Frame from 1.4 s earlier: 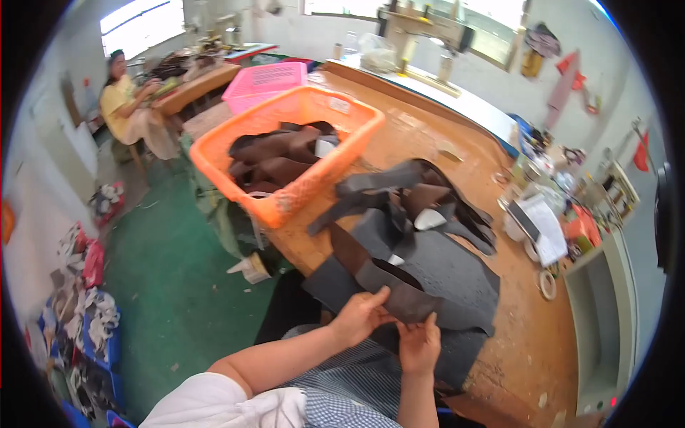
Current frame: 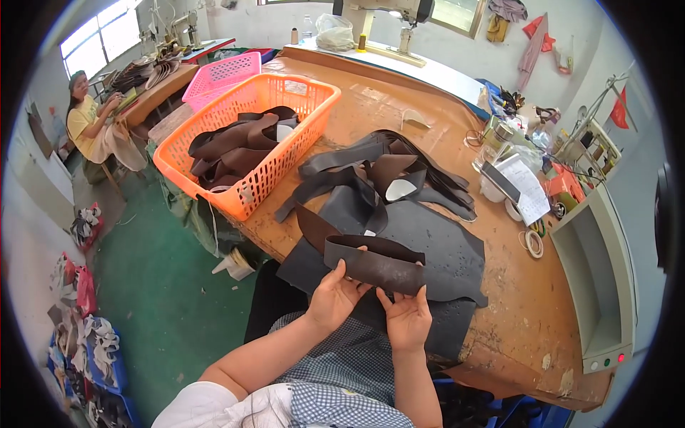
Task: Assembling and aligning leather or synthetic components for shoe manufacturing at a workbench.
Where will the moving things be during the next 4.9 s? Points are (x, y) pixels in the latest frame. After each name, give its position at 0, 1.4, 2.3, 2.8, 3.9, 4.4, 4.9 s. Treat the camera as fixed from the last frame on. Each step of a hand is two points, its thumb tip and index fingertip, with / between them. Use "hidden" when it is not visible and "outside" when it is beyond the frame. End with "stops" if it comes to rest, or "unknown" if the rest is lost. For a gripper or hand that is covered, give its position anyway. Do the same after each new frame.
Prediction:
dark brown leather strip: (380, 271) (375, 300) (373, 306) (373, 304) (385, 312) (438, 284) (427, 279)
left hand: (340, 258)/(362, 248) (335, 274)/(329, 280) (336, 272)/(330, 286) (339, 271)/(336, 282) (345, 264)/(359, 266) (452, 212)/(460, 207) (393, 295)/(388, 285)
right hand: (427, 285)/(414, 265) (428, 301)/(413, 314) (428, 308)/(414, 324) (421, 306)/(417, 318) (424, 293)/(403, 296) (453, 315)/(442, 295) (428, 286)/(414, 285)

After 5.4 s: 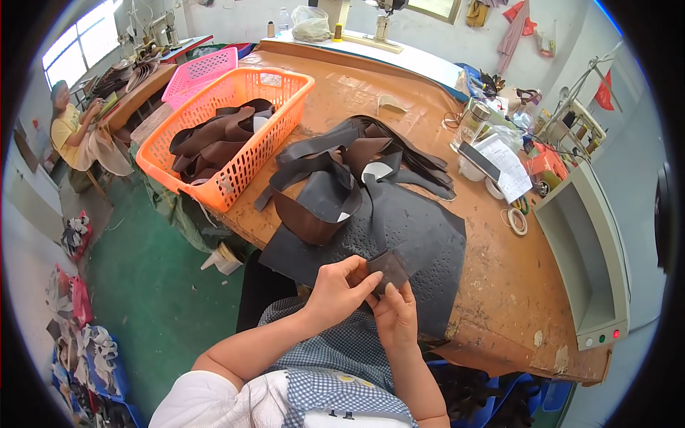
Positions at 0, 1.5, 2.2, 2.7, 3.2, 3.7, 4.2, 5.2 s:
dark brown leather strip: (390, 267) (375, 268) (369, 259) (368, 243) (369, 248) (366, 246) (380, 241) (379, 244)
brown leather strip with white patch: (306, 224) (306, 224) (306, 224) (306, 224) (306, 224) (306, 224) (306, 224) (267, 241)
left hand: (375, 276)/(370, 275) (349, 271)/(353, 274) (352, 272)/(348, 265) (341, 262)/(343, 239) (302, 234)/(314, 218) (344, 184)/(357, 176) (354, 180)/(353, 179) (334, 252)/(334, 236)
right hand: (391, 282)/(388, 267) (365, 286)/(369, 272) (361, 276)/(362, 262) (366, 255)/(367, 243) (366, 260)/(369, 248) (363, 261)/(366, 248) (375, 256)/(379, 246) (373, 257)/(378, 244)

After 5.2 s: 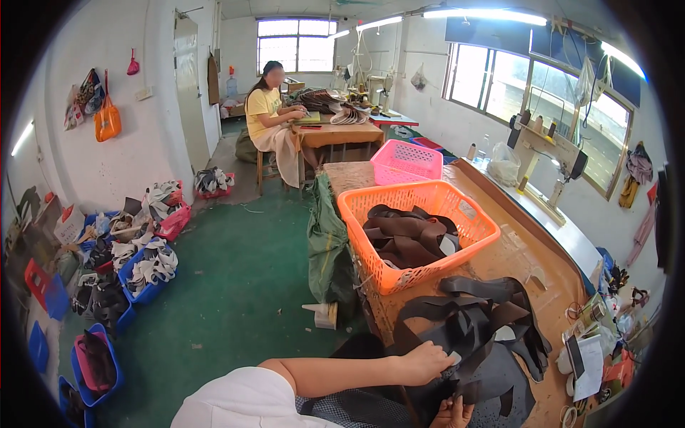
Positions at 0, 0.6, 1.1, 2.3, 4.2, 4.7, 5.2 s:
brown leather strip with white patch: (417, 342) (433, 347) (457, 365) (431, 375) stops
left hand: (435, 376)/(445, 365) (435, 380)/(447, 376) (418, 376)/(435, 354) (423, 391)/(431, 382) stops

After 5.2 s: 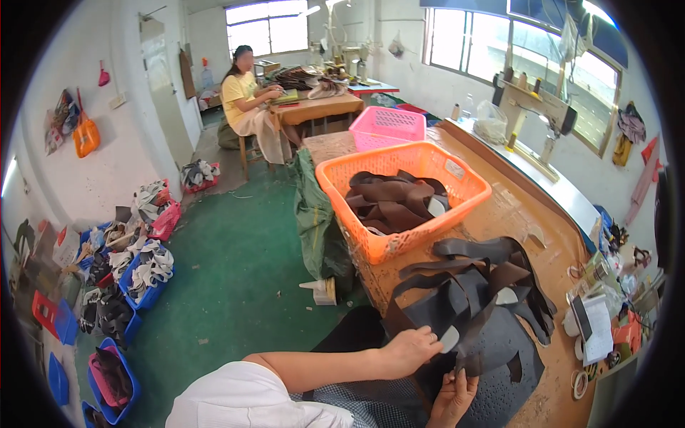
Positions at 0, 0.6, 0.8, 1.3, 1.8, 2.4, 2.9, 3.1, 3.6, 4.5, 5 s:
dark brown leather strip: (470, 360) (465, 359) (460, 357) (488, 420) (470, 377) (463, 377) (466, 375) (466, 374) (466, 374) (460, 372) (469, 379)
brown leather strip with white patch: (428, 345) (426, 340) (417, 341) (480, 337) (458, 410) (452, 394) (452, 391) (452, 390) (452, 390) (449, 390) (445, 395)
left hand: (426, 360)/(431, 350) (418, 348)/(429, 324) (418, 347)/(419, 334) (482, 337)/(484, 326) (457, 408)/(468, 400) (448, 386)/(460, 371) (447, 383)/(456, 372) (447, 383)/(455, 373) (448, 381)/(457, 373) (439, 381)/(442, 374) (431, 385)/(437, 380)
right hand: (459, 368)/(468, 358) (454, 369)/(462, 359) (451, 367)/(459, 358) outside (469, 385)/(466, 367) (449, 396)/(456, 379) (447, 395)/(455, 380) (447, 394)/(455, 379) (447, 393)/(456, 377) (457, 390)/(469, 384) (468, 408)/(477, 390)

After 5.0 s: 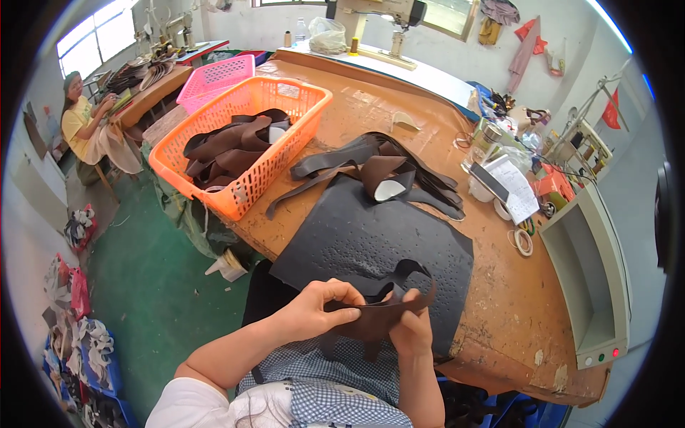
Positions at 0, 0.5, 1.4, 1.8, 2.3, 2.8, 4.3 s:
dark brown leather strip: (393, 292) (391, 289) (383, 289) (386, 291) (424, 266) (411, 270) (403, 268)
brown leather strip with white patch: (377, 319) (374, 310) (369, 313) (367, 314) (387, 288) (378, 292) (377, 295)
left hand: (355, 316)/(359, 308) (353, 322)/(361, 306) (349, 316)/(353, 304) (352, 316)/(356, 304) (360, 298)/(364, 285) (351, 303)/(352, 287) (361, 302)/(360, 293)
right hand: (409, 320)/(408, 299) (393, 300)/(399, 292) (382, 302)/(386, 296) (373, 306)/(380, 296) (421, 280)/(427, 264) (405, 287)/(412, 274) (390, 287)/(400, 274)

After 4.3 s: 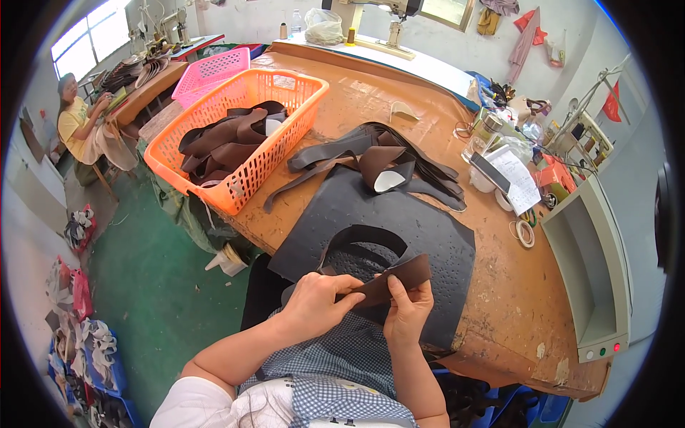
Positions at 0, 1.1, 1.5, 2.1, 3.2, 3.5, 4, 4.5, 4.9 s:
dark brown leather strip: (405, 260) (396, 269) (388, 266) (399, 264) (396, 266) (396, 266) (398, 265) (393, 268) (392, 266)
brown leather strip with white patch: (378, 289) (376, 299) (371, 301) (375, 298) (374, 304) (375, 305) (385, 299) (401, 300) (397, 297)
left hand: (361, 296)/(361, 287) (364, 305)/(362, 299) (358, 303)/(359, 293) (359, 301)/(361, 293) (365, 297)/(366, 295) (368, 301)/(367, 297) (377, 304)/(374, 301) (389, 311)/(386, 304) (389, 307)/(385, 299)
right hand: (391, 280)/(402, 267) (383, 283)/(393, 277) (381, 283)/(391, 271) (387, 299)/(404, 291) (382, 292)/(394, 275) (383, 293)/(394, 277) (391, 294)/(403, 281) (401, 298)/(410, 281) (401, 294)/(407, 278)

